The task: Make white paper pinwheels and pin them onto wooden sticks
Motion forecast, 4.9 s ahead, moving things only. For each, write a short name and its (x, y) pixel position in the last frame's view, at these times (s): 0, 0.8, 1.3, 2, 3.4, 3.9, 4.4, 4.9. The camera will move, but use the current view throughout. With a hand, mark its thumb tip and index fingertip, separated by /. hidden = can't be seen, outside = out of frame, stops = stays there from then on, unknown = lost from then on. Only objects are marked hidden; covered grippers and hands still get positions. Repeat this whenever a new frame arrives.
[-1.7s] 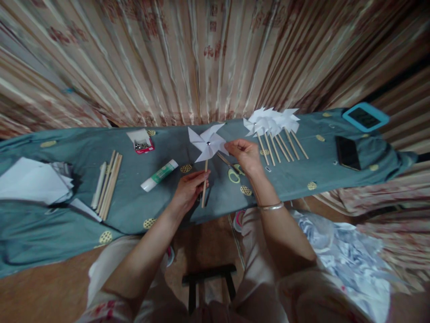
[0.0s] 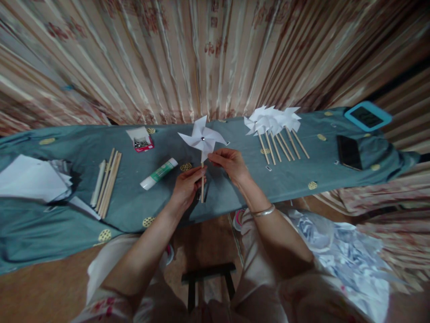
white paper pinwheel on a wooden stick: (203, 144) (205, 145) (207, 146) (205, 145) (206, 145) (206, 146) (198, 140) (180, 133)
left hand: (209, 169)/(206, 168) (210, 170)/(206, 169) (212, 171)/(208, 170) (210, 170)/(206, 168) (210, 170)/(206, 168) (210, 171)/(207, 168) (205, 167)/(202, 166) (194, 161)/(193, 159)
right hand: (205, 154)/(211, 160) (227, 139)/(229, 148) (220, 145)/(223, 150) (213, 150)/(219, 155) (205, 155)/(211, 160) (200, 157)/(207, 163) (202, 158)/(209, 170) (188, 182)/(197, 187)

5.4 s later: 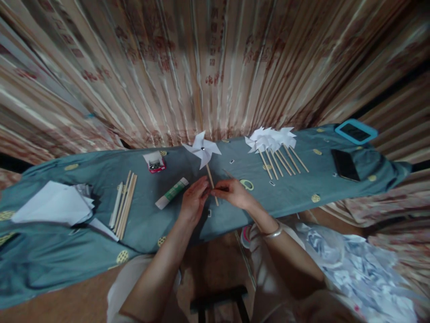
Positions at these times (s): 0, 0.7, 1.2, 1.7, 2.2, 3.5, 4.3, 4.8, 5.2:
white paper pinwheel on a wooden stick: (204, 154) (250, 136) (252, 144) stops
left hand: (210, 182)/(207, 179) (214, 185)/(210, 181) (215, 185)/(211, 182) (214, 185)/(212, 182) (213, 203)/(213, 215) (91, 212)/(75, 204) (82, 216)/(79, 212) (77, 215)/(75, 213) (79, 217)/(76, 214)
right hand: (209, 193)/(215, 197) (253, 169)/(254, 171) (261, 171)/(265, 171) (258, 165)/(261, 167) (212, 187)/(212, 191) (207, 185)/(207, 188) stops

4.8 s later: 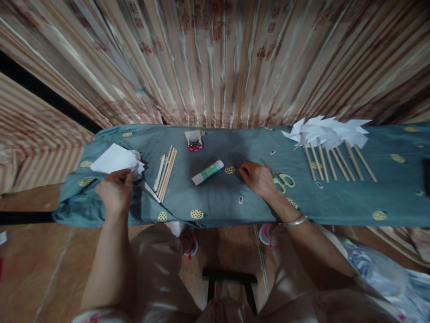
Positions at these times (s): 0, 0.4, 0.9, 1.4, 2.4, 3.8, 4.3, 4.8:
square sheet of white paper: (115, 160) (115, 160) (115, 160) (115, 160) (115, 160) hidden (121, 164) (157, 155)

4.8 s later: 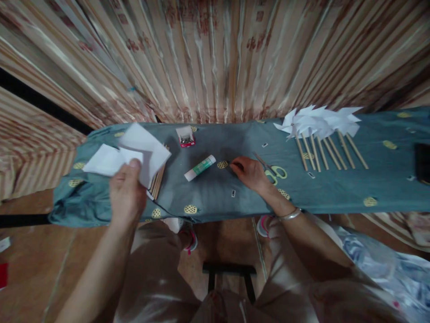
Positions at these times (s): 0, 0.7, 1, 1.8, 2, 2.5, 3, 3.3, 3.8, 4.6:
square sheet of white paper: (144, 153) (241, 183) (234, 177) (236, 181) stops
left hand: (137, 158)/(146, 164) (235, 176)/(230, 184) (225, 171)/(225, 177) (230, 192)/(232, 190) (229, 189)/(229, 189) (233, 202)/(242, 190) (237, 207)/(242, 190) (237, 207)/(240, 191) (238, 207)/(240, 191) (227, 209)/(229, 196)
right hand: (231, 165)/(231, 168) (240, 168)/(241, 172) (256, 177)/(247, 166) (246, 188)/(243, 190) (245, 182)/(244, 184) (243, 177)/(242, 181) (243, 177)/(243, 180) (242, 177)/(243, 180) (243, 177)/(243, 180) (252, 181)/(248, 176)

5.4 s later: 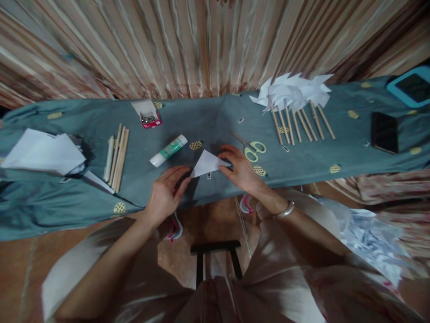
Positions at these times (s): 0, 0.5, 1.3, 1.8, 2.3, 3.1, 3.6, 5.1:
square sheet of white paper: (207, 164) (213, 174) (216, 168) (214, 171) stops
left hand: (190, 179)/(192, 171) (212, 173)/(207, 159) (199, 179)/(214, 173) (203, 183)/(206, 181) (202, 179)/(203, 179) (217, 198)/(223, 180) (218, 201)/(222, 180) (219, 202)/(222, 179)
right hand: (220, 166)/(217, 161) (227, 167)/(221, 168) (229, 175)/(223, 177) (229, 178)/(228, 182) (227, 175)/(227, 176) (228, 174)/(229, 173) (227, 173)/(228, 172) (222, 176)/(223, 169)

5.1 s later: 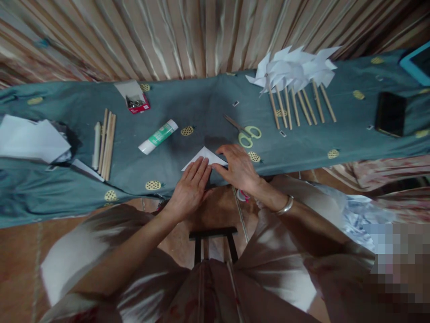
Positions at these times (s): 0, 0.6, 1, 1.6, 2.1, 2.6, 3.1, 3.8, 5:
square sheet of white paper: (205, 158) (205, 160) (203, 161) (191, 133) (189, 131) (187, 124) (177, 106) (192, 118) (168, 102)
scissors with light green handles: (243, 131) (243, 131) (243, 131) (243, 131) (241, 130) (239, 129) (217, 123) (224, 109) (195, 147)
left hand: (211, 189)/(213, 165) (187, 193)/(187, 172) (188, 191)/(186, 173) (165, 135)/(175, 135) (183, 132)/(181, 132) (183, 124)/(175, 123) (173, 107)/(167, 106) (187, 113)/(185, 114) (166, 100)/(165, 105)
right hand: (214, 163)/(215, 156) (233, 162)/(227, 158) (220, 166)/(218, 163) (221, 138)/(214, 137) (227, 127)/(221, 116) (246, 137)/(245, 130) (218, 120)/(216, 123) (210, 110)/(216, 107) (187, 152)/(185, 152)

